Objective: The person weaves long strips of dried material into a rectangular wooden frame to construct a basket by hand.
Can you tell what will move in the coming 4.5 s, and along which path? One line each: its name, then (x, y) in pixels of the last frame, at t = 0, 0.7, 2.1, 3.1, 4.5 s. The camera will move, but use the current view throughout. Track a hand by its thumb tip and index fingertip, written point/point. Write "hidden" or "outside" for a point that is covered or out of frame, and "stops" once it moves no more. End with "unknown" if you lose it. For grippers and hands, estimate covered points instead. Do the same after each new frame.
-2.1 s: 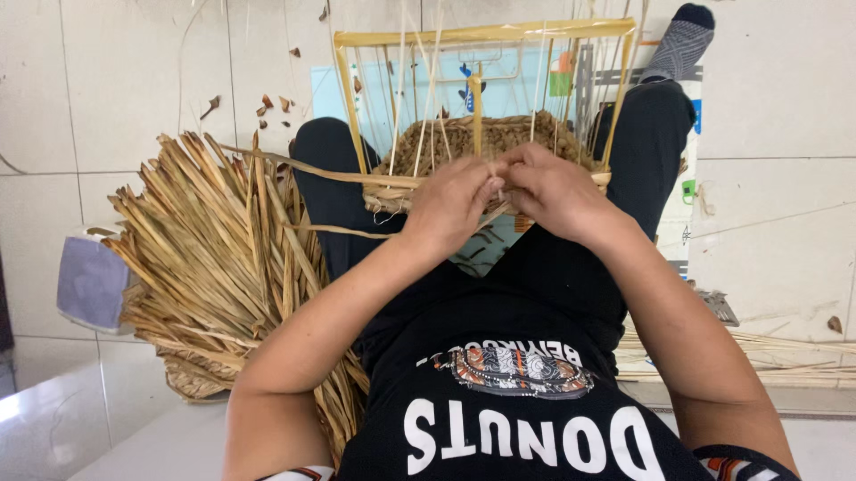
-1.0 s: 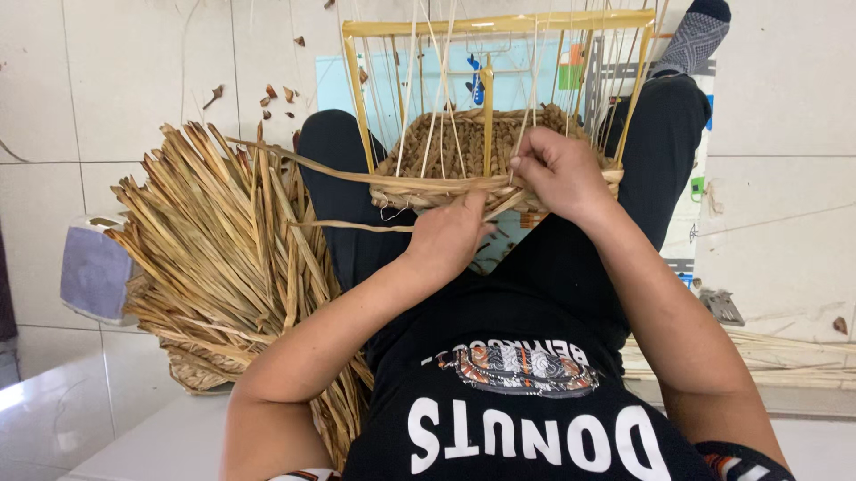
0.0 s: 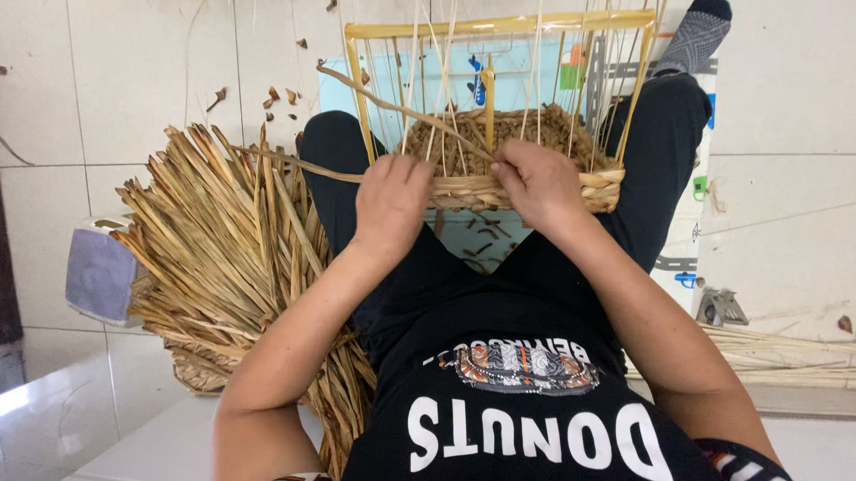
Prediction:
rectangular basket frame with woven base: (498, 118) (498, 113) (493, 113) (475, 118) (500, 113)
long dried fiber strip: (415, 115) (484, 46) (335, 296) (356, 295) (423, 242)
long dried fiber strip: hidden hidden (271, 190) (428, 169) (359, 214)
left hand: (429, 190)/(431, 175) (476, 131)/(469, 126) (307, 227)/(295, 226) (337, 184)/(344, 185) (475, 161)/(475, 162)
right hand: (494, 166)/(505, 171) (491, 164)/(491, 158) (418, 239)/(413, 231) (512, 152)/(514, 144) (498, 174)/(507, 166)

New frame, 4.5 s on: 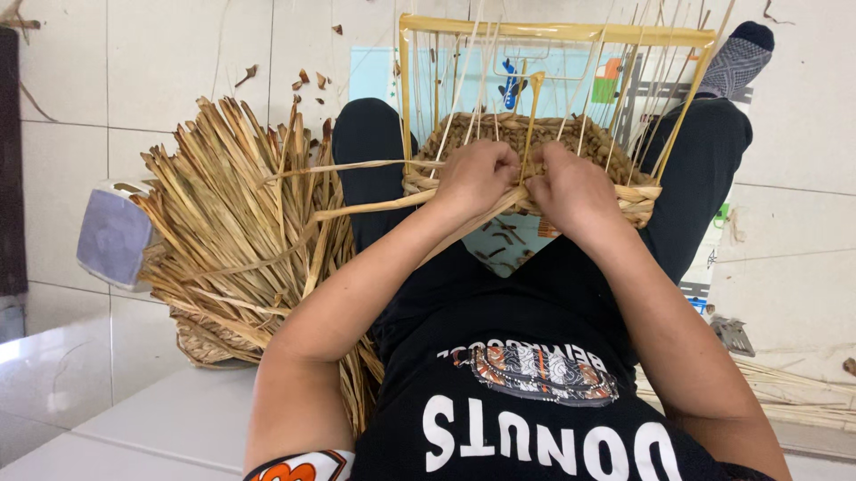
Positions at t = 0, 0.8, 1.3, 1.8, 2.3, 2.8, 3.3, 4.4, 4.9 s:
rectangular basket frame with woven base: (542, 123) (540, 125) (544, 129) (554, 125) (547, 124) (550, 123) (551, 123) (554, 120) (561, 120)
long dried fiber strip: (388, 204) (376, 224) (353, 215) (418, 205) (341, 240) (378, 203) (363, 174) (364, 160) (404, 184)
left hand: (510, 167)/(509, 168) (495, 196)/(496, 180) (482, 171)/(477, 161) (433, 141)/(418, 125) (496, 150)/(503, 174) (481, 183)/(471, 181) (466, 182)/(453, 171) (456, 179)/(458, 162) (469, 218)/(459, 201)
right hand: (532, 183)/(542, 175) (531, 185)/(532, 180) (536, 176)/(527, 170) (507, 183)/(511, 180) (522, 180)/(519, 174) (513, 174)/(507, 167) (517, 155)/(528, 147) (491, 197)/(483, 177) (496, 161)/(497, 160)

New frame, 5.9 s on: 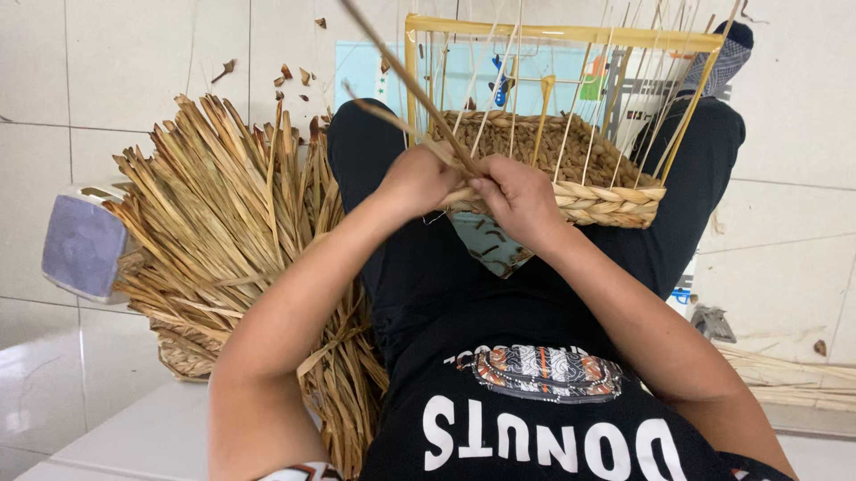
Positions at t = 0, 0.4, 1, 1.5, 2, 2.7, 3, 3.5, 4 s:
long dried fiber strip: (401, 126) (424, 136) (449, 198) (342, 154) (418, 112) (384, 161) (420, 179) (383, 181) (403, 181)
left hand: (459, 171)/(460, 171) (458, 196)/(474, 202) (425, 207)/(431, 192) (433, 176)/(423, 162) (442, 180)/(439, 171) (441, 187)/(448, 188) (414, 171)/(404, 173) (431, 213)/(425, 207) (399, 167)/(394, 164)
right hand: (476, 182)/(478, 175) (462, 171)/(470, 161) (464, 168)/(460, 163) (434, 186)/(453, 177) (457, 180)/(467, 174) (448, 176)/(455, 172) (440, 181)/(436, 177) (445, 160)/(448, 160) (419, 171)/(432, 161)

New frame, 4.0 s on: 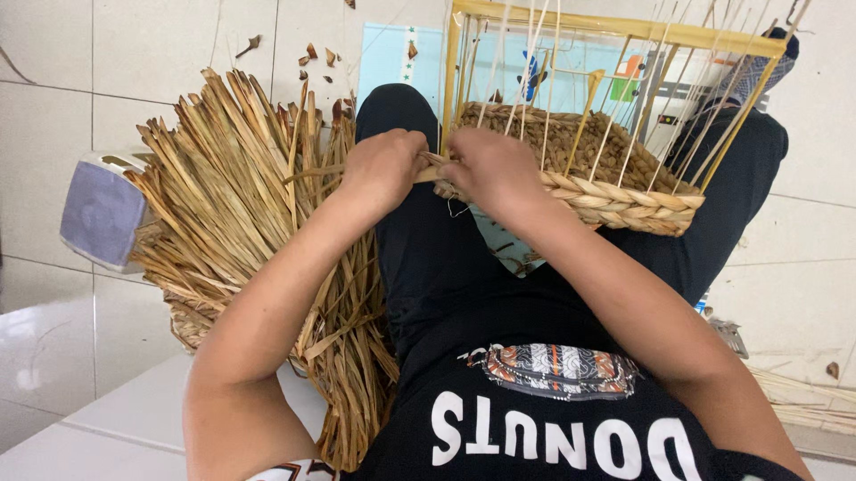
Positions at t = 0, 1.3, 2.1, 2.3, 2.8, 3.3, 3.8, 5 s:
rectangular basket frame with woven base: (595, 120) (591, 123) (617, 129) (642, 98) (503, 80) (522, 125) (513, 124) (514, 121)
long dried fiber strip: (428, 171) (414, 183) (452, 196) (491, 165) (664, 251) (642, 267) (629, 271) (638, 266)
left hand: (425, 157)/(419, 154) (409, 200)/(388, 186) (430, 182)/(421, 168) (477, 193)/(480, 174) (318, 112)/(324, 111) (419, 123)/(391, 78) (614, 183)/(621, 164) (572, 208)/(585, 199)
right hand: (446, 163)/(459, 154) (452, 152)/(450, 145) (443, 168)/(464, 158) (487, 110)/(512, 110) (662, 127)/(669, 128) (628, 194)/(637, 193) (635, 191)/(636, 190) (622, 183)/(617, 184)

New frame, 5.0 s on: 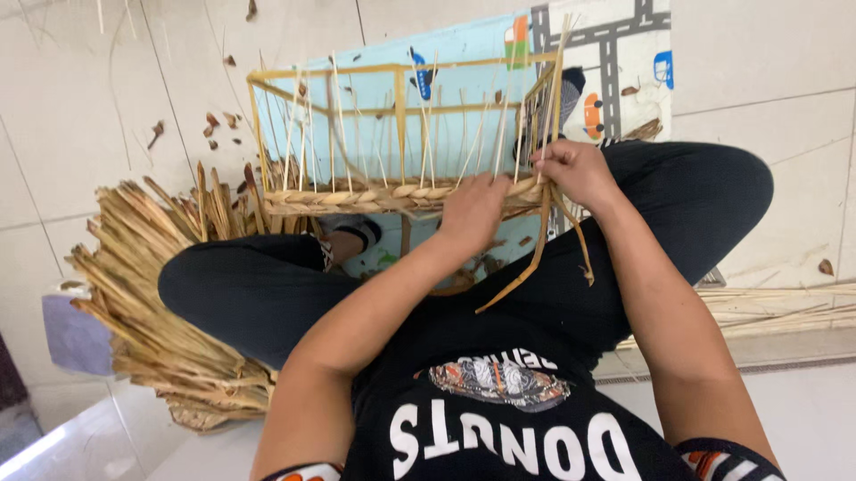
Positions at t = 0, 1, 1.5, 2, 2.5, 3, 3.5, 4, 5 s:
long dried fiber strip: (579, 238) (497, 137) hidden hidden hidden hidden hidden hidden hidden
left hand: (493, 207)/(503, 194) (510, 189)/(519, 177) (480, 190)/(484, 182) (473, 176)/(472, 173) (484, 199)/(489, 188) (492, 191)/(504, 199) (459, 194)/(463, 182) (450, 186)/(455, 185) (480, 196)/(474, 187)
right hand: (537, 162)/(534, 163) (520, 182)/(525, 178) (508, 186)/(511, 186) (507, 175)/(508, 171) (499, 178)/(508, 175) (495, 182)/(500, 182) (495, 173)/(490, 173) (500, 165)/(509, 168) (487, 185)/(491, 180)

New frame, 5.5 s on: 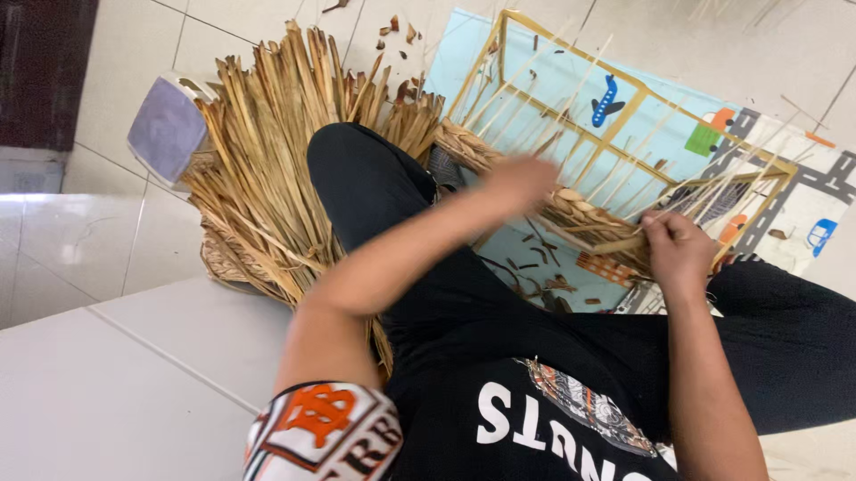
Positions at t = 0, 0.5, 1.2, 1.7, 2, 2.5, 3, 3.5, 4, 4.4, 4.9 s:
long dried fiber strip: hidden (247, 170) (200, 80) (636, 172) (604, 133) (523, 102) (524, 167) (524, 163) (524, 153) (593, 160) (651, 108)
left hand: (542, 186)/(541, 183) (282, 187)/(271, 188) (230, 122)/(217, 114) (553, 152)/(573, 141) (502, 109)/(500, 106) (668, 211)/(672, 197) (634, 210)/(632, 210) (636, 220)/(639, 216) (609, 194)/(612, 191) (590, 150)/(585, 134) (638, 211)/(638, 208)
right hand: (648, 216)/(647, 215) (705, 211)/(705, 210) (720, 208)/(726, 203) (834, 207)/(791, 184) (787, 197)/(783, 202) (665, 211)/(676, 200) (660, 234)/(664, 233) (662, 210)/(663, 214) (673, 211)/(677, 216) (638, 216)/(643, 214) (655, 217)/(660, 217)

